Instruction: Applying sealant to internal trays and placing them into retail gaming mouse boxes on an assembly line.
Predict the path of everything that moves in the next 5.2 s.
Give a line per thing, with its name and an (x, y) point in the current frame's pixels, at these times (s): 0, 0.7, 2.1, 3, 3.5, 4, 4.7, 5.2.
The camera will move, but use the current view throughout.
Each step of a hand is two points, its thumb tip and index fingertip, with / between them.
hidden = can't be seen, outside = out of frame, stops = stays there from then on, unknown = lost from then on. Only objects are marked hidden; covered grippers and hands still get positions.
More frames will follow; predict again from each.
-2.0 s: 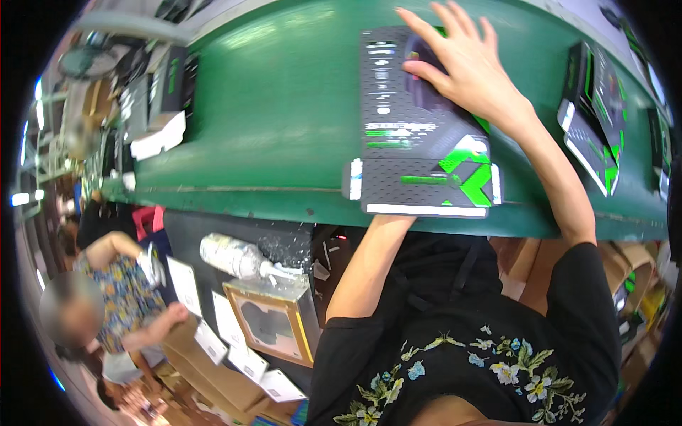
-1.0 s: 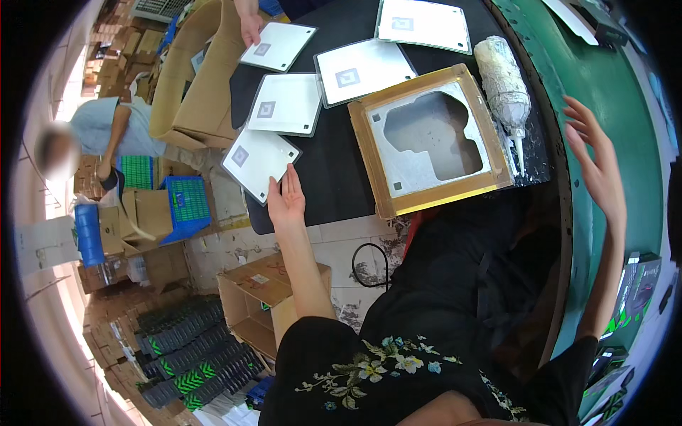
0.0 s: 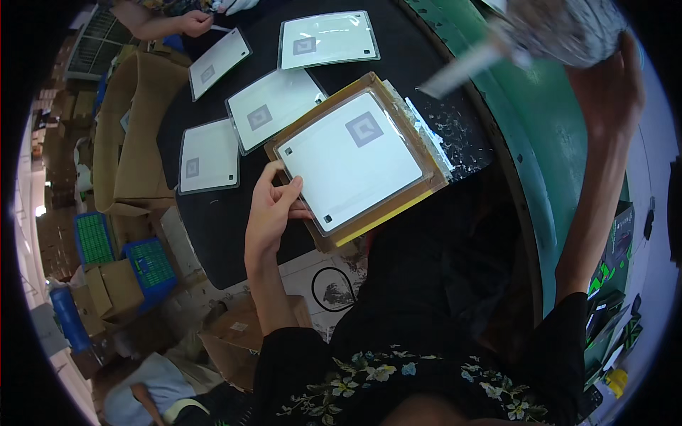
wrapped glue squeeze bottle: (554, 29) (382, 53) (410, 74) (401, 68) stops
white plastic inner tray: (350, 160) (351, 164) (335, 166) (544, 171) (535, 153) hidden hidden hidden
black and green mouse box: hidden hidden (529, 3) (584, 146) (583, 159) (582, 159) (566, 183) (580, 192)
left hand: (302, 174)/(307, 170) (294, 172)/(297, 171) (282, 197)/(262, 167) (503, 155)/(498, 125) (507, 127)/(502, 103) (576, 158)/(575, 137) (577, 213)/(583, 202) (574, 227)/(591, 212)
right hand: (608, 40)/(571, 13) (374, 82)/(374, 42) (401, 44)/(417, 34) (597, 138)/(608, 129) (601, 158)/(611, 147) (607, 158)/(616, 151) (632, 192)/(614, 174) (593, 181)/(604, 166)

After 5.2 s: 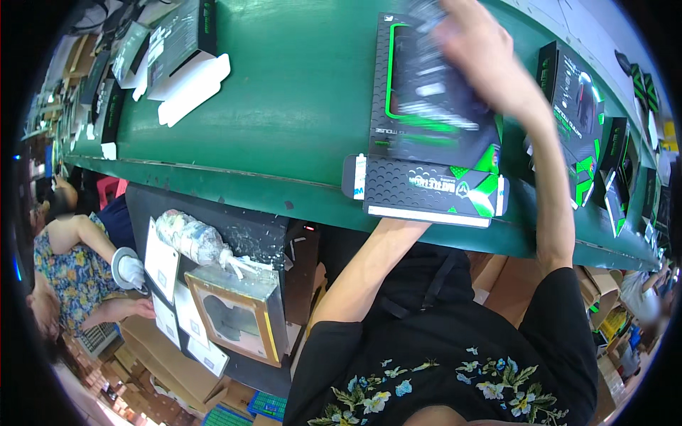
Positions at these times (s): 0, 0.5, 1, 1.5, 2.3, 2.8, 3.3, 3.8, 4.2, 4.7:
wrapped glue squeeze bottle: (192, 239) (192, 239) (192, 239) (201, 219) (164, 317) (158, 294) (155, 272) (157, 246) (194, 229) (194, 229)
white plastic inner tray: (162, 263) (162, 263) (169, 253) (137, 278) (251, 299) (246, 299) (242, 291) (242, 290) (239, 310) (282, 222)
black and green mouse box: (435, 112) (440, 108) (507, 92) stops
black and green mouse box: (181, 45) (181, 45) (181, 45) (181, 45) (181, 45) (181, 45) (181, 45) (181, 45) (181, 45) (271, 58)
left hand: (477, 150)/(482, 106) (454, 190)/(449, 156) (162, 241)/(165, 220) (125, 290)/(121, 284) (229, 328)/(234, 326) (228, 328)/(233, 325) (227, 328)/(231, 322) (226, 329)/(218, 318) (225, 348)/(211, 338) (251, 259)/(235, 235)
right hand: (435, 80)/(431, 36) (386, 107)/(377, 79) (235, 201)/(228, 165) (198, 239)/(204, 195) (184, 330)/(154, 296) unknown

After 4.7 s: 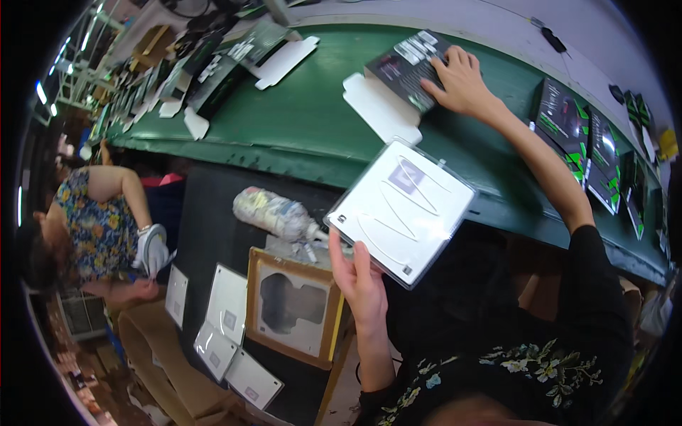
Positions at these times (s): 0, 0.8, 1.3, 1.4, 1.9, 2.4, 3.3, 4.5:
wrapped glue squeeze bottle: (274, 214) (274, 214) (274, 214) (274, 214) (274, 214) (274, 214) (274, 214) (243, 180)
white plastic inner tray: (401, 211) (435, 135) (443, 124) (445, 122) (452, 112) (471, 113) hidden hidden
white plastic inner tray: (228, 302) (228, 302) (228, 302) (228, 302) (228, 302) (228, 302) (238, 305) (217, 324)
black and green mouse box: (410, 72) (467, 98) (488, 125) (494, 132) (462, 127) (469, 135) (500, 127) (500, 127)
left hand: (358, 245)/(337, 221) (418, 140)/(400, 126) (454, 181)/(450, 155) (447, 198)/(443, 170) (483, 153)/(490, 123) (497, 154)/(497, 126) (243, 267)/(247, 260) (204, 354)/(205, 353)
right hand: (425, 80)/(433, 57) (477, 70)/(481, 57) (508, 45)/(484, 46) (513, 47)/(485, 62) (528, 60)/(503, 54) (507, 52)/(490, 46) (321, 209)/(312, 188) (254, 108)/(238, 121)

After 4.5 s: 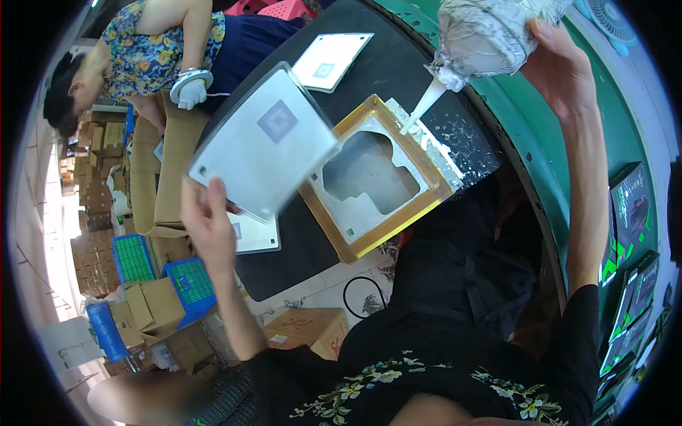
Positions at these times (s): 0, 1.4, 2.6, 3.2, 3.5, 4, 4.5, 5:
wrapped glue squeeze bottle: (490, 32) (421, 71) (415, 90) stops
white plastic inner tray: (266, 144) (367, 179) (387, 185) (514, 186) (528, 147) (545, 138) (566, 139) (584, 141)
black and green mouse box: hidden hidden outside (559, 87) (565, 90) (584, 125) (589, 128) (588, 148)
left hand: (223, 168)/(224, 168) (315, 183)/(323, 181) (333, 208)/(316, 172) (454, 185)/(442, 145) (485, 143)/(468, 113) (505, 115)/(497, 94) (572, 128)/(568, 112) (557, 179)/(573, 168)
right hand: (561, 8)/outside (413, 89)/(409, 48) (520, 18)/(521, 6) (552, 85)/(552, 62) (590, 105)/(595, 88) (611, 113)/(615, 114) (616, 111)/(612, 110) (648, 118)/(630, 117)

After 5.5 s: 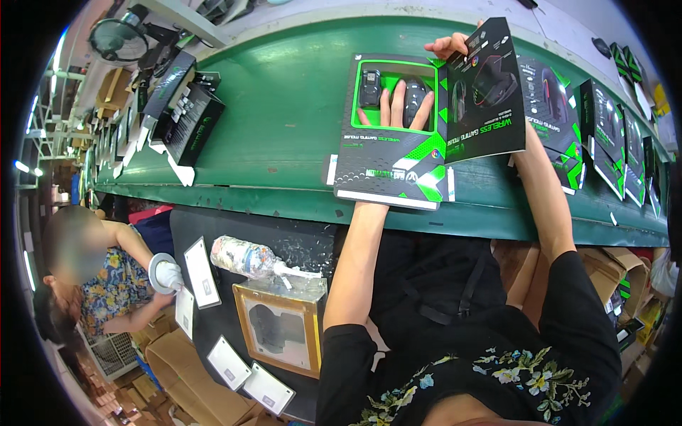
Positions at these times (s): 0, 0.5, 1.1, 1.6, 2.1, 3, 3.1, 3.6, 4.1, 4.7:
wrapped glue squeeze bottle: (245, 258) (245, 258) (245, 258) (243, 253) (212, 260) (224, 306) (210, 289) (210, 263) (239, 240) (239, 249)
white plastic inner tray: (201, 273) (201, 273) (208, 280) (181, 301) (285, 322) (289, 319) (289, 317) (283, 313) (276, 328) (298, 265)
black and green mouse box: (392, 128) (393, 128) (431, 126) stops
black and green mouse box: (193, 124) (193, 124) (193, 124) (193, 124) (193, 124) (193, 124) (193, 124) (193, 124) (193, 124) (221, 127)
left hand: (432, 138)/(432, 98) (430, 144)/(415, 117) (189, 254)/(186, 243) (154, 310)/(147, 306) (263, 358)/(266, 355) (266, 349)/(267, 341) (265, 347)/(267, 339) (265, 348)/(262, 338) (261, 366)/(245, 359) (268, 314)/(250, 297)
right hand: (474, 30)/(465, 57) (368, 101)/(353, 72) (306, 163)/(296, 137) (242, 276)/(244, 239) (198, 255)/(192, 238) (228, 320)/(209, 301) (223, 304)/(204, 283) (222, 274)/(204, 255) (231, 253)/(231, 221) (246, 138)/(234, 126)

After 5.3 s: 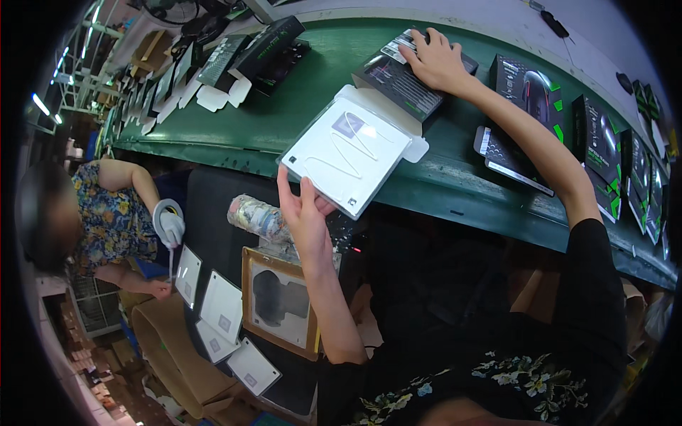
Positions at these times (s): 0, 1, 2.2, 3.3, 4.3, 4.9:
wrapped glue squeeze bottle: (259, 218) (259, 218) (259, 218) (264, 214) (225, 268) (234, 240)
white plastic inner tray: (189, 275) (189, 275) (189, 275) (205, 245) (294, 293) (291, 289)
black and green mouse box: (410, 77) (425, 71) (453, 123) (468, 112) hidden hidden
left hand: (304, 180)/(288, 165) (409, 86)/(398, 68) (460, 118)/(449, 92) (181, 258)/(177, 249) (262, 323)/(262, 316) (262, 322)/(261, 315)
right hand: (403, 46)/(414, 30) (429, 17)/(425, 11) (407, 92)/(390, 77) (255, 225)/(270, 201) (239, 288)/(215, 260) (245, 253)/(218, 224)

